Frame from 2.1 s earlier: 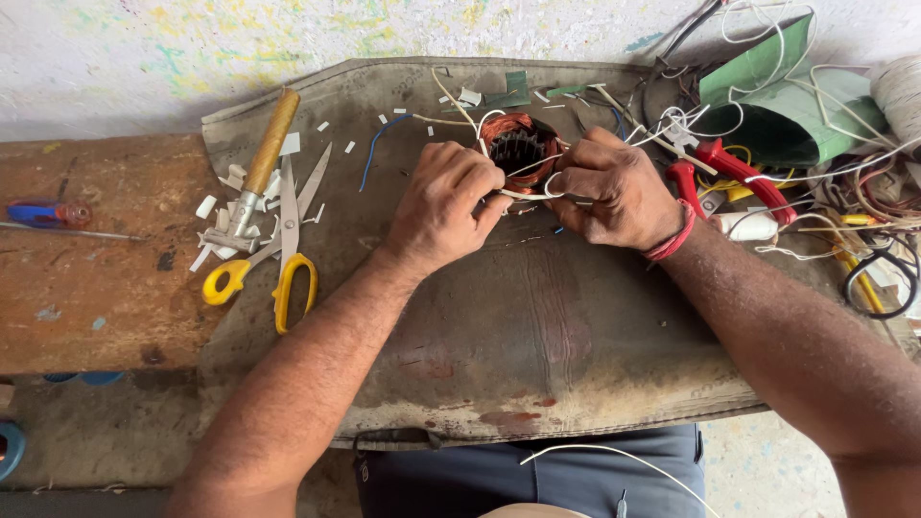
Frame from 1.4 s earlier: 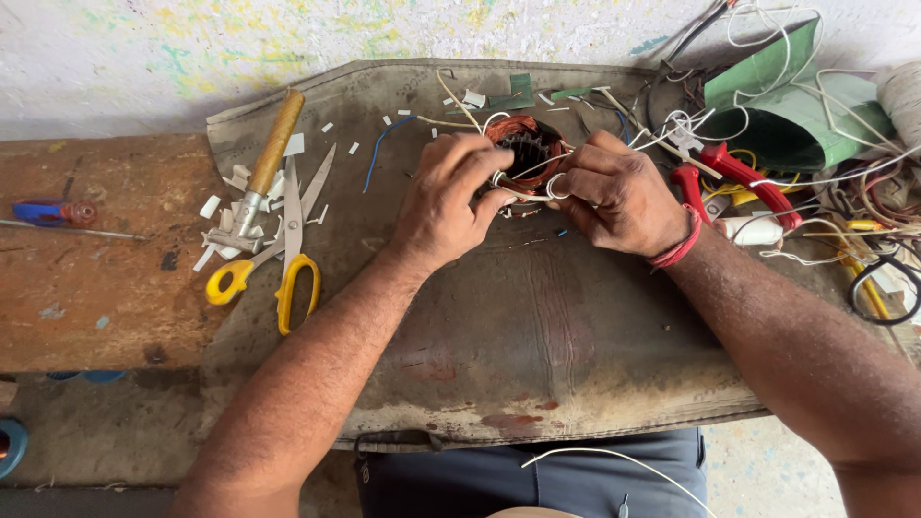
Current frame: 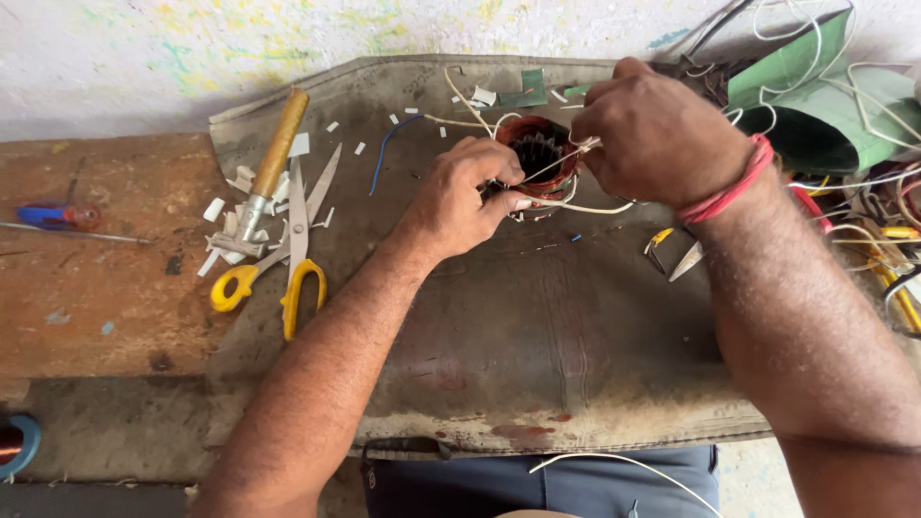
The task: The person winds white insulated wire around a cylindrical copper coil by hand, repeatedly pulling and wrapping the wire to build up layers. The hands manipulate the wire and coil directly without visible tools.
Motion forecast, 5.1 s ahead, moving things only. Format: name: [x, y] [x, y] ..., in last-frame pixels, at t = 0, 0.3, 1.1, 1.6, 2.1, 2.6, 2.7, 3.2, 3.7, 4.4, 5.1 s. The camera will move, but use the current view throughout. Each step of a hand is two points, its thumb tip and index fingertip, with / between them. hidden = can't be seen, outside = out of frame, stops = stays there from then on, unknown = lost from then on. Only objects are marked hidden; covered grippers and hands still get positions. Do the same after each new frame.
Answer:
white binding wire: [558, 161] [545, 164] [530, 176] [531, 175] [537, 172] [537, 169] [537, 168] [535, 167] [534, 164] [623, 162] [607, 207]
left hand: [522, 199]/[514, 178] [524, 199]/[514, 180] [524, 203]/[512, 185] [520, 220]/[517, 181] [502, 183]/[514, 179] [509, 199]/[521, 157] [515, 225]/[517, 179] [521, 227]/[515, 175] [525, 221]/[516, 172] [501, 195]/[514, 169] [525, 204]/[517, 164]
right hand: [598, 152]/[581, 148] [574, 143]/[572, 130] [498, 120]/[529, 136] [498, 113]/[522, 129] [512, 86]/[534, 115] [516, 83]/[539, 111] [518, 81]/[541, 111] [525, 73]/[544, 106] [528, 74]/[549, 103] [503, 179]/[515, 193] [486, 282]/[501, 269]

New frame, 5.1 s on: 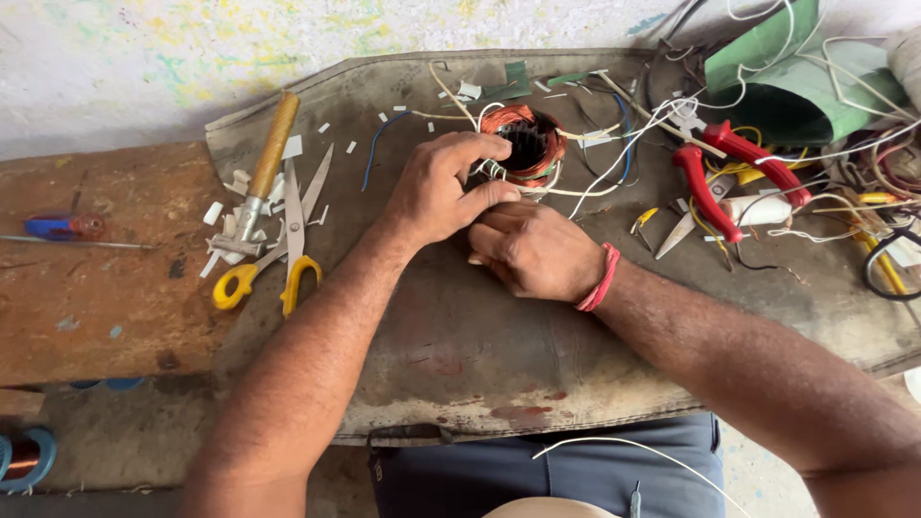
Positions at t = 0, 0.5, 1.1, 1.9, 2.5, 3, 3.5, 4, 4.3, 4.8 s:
left hand: [514, 188]/[504, 149] [547, 172]/[531, 167] [548, 179]/[510, 160] [521, 190]/[538, 160] [524, 184]/[516, 176] [524, 181]/[513, 174] [478, 162]/[496, 136] [494, 246]/[518, 197] [495, 238]/[494, 214] [481, 226]/[467, 228]
right hand: [480, 265]/[493, 251] [484, 265]/[489, 248] [487, 263]/[498, 250] [486, 271]/[498, 260] [490, 271]/[502, 261] [488, 268]/[499, 259] [487, 274]/[513, 266] [484, 265]/[500, 266] [481, 268]/[489, 271] [804, 73]/[801, 61]

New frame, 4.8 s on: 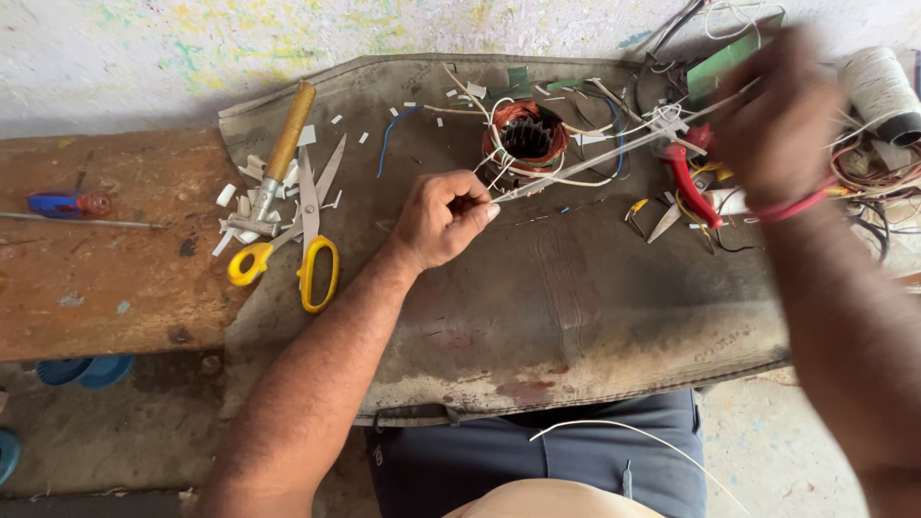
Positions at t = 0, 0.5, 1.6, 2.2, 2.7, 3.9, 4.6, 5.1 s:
white binding wire: [583, 165] [554, 164] [521, 191] [536, 194] [596, 206] [512, 212] [599, 207] [505, 216]
left hand: [495, 207]/[482, 211] [452, 196]/[432, 216] [332, 138]/[335, 148] [337, 133]/[343, 126] [459, 226]/[475, 230] [464, 187]/[472, 178] [490, 199]/[488, 209] [456, 173]/[453, 182]
right hand: [754, 84]/[752, 74] [787, 109]/[784, 77] [692, 195]/[670, 198] [832, 187]/[819, 147] [522, 219]/[487, 211] [553, 185]/[566, 188] [512, 221]/[511, 211] [550, 227]/[563, 233]

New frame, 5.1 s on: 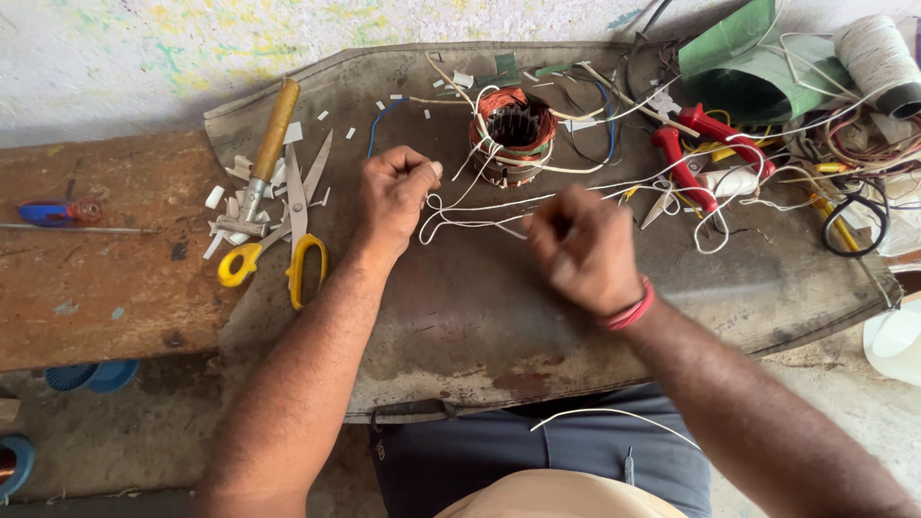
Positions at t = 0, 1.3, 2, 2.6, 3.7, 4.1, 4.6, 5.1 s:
white binding wire: [486, 211] [490, 211] [492, 211] [492, 211] [493, 212] [489, 212] [491, 212] [512, 213]
left hand: [436, 169]/[433, 179] [447, 177]/[443, 188] [448, 179]/[444, 190] [450, 179]/[444, 190] [452, 179]/[446, 191] [464, 192]/[454, 196] [475, 218]/[471, 212] [477, 218]/[472, 214]
right hand: [530, 222]/[544, 227] [545, 201]/[554, 212] [554, 194]/[561, 207] [551, 190]/[558, 203] [546, 186]/[555, 196] [516, 190]/[532, 189] [499, 194]/[521, 187] [524, 126]/[529, 122]

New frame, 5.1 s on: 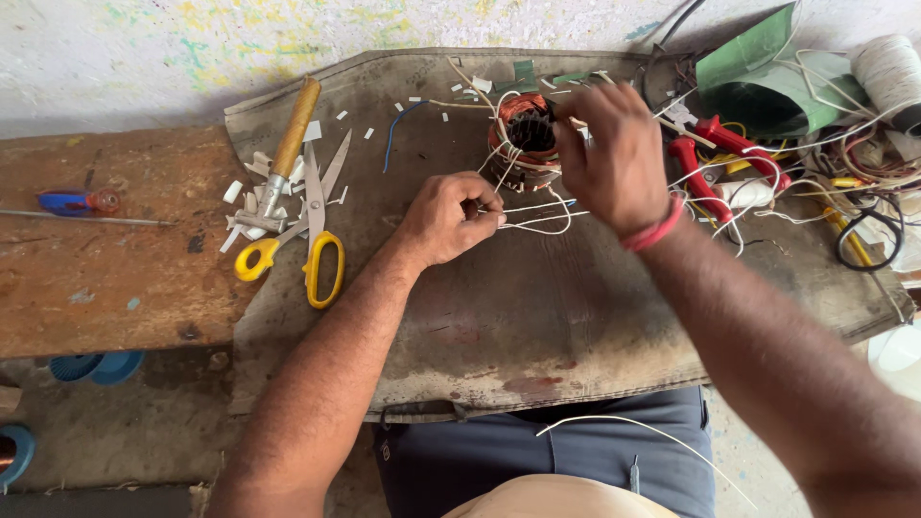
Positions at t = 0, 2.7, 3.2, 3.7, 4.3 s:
white binding wire: [535, 213] [560, 214] [562, 211] [536, 155] [540, 180]
left hand: [498, 218]/[493, 214] [503, 221]/[496, 214] [504, 220]/[496, 215] [506, 223]/[498, 216] [503, 199]/[509, 161]
right hand: [553, 127]/[559, 124] [587, 93]/[583, 85] [560, 143]/[546, 134] unknown

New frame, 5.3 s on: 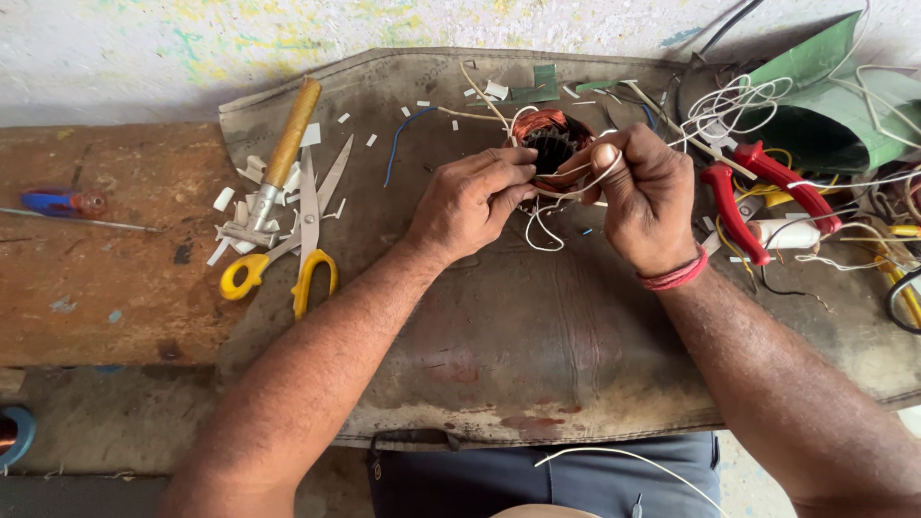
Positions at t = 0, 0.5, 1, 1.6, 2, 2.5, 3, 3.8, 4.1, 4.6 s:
white binding wire: [564, 190] [565, 174] [575, 165] [572, 167] [533, 215] [582, 146] [577, 144] [571, 152] [578, 143] [554, 166]
left hand: [533, 189]/[530, 170] [526, 188]/[524, 180] [535, 188]/[523, 179] [538, 189]/[522, 179] [536, 191]/[517, 183] [535, 191]/[517, 185] [534, 192]/[520, 181] [533, 190]/[521, 178] [538, 216]/[531, 173] [547, 218]/[539, 175]
right hand: [602, 148]/[590, 163] [572, 193]/[555, 204] [540, 258]/[545, 243] [544, 286]/[537, 276] [582, 161]/[572, 153] unknown

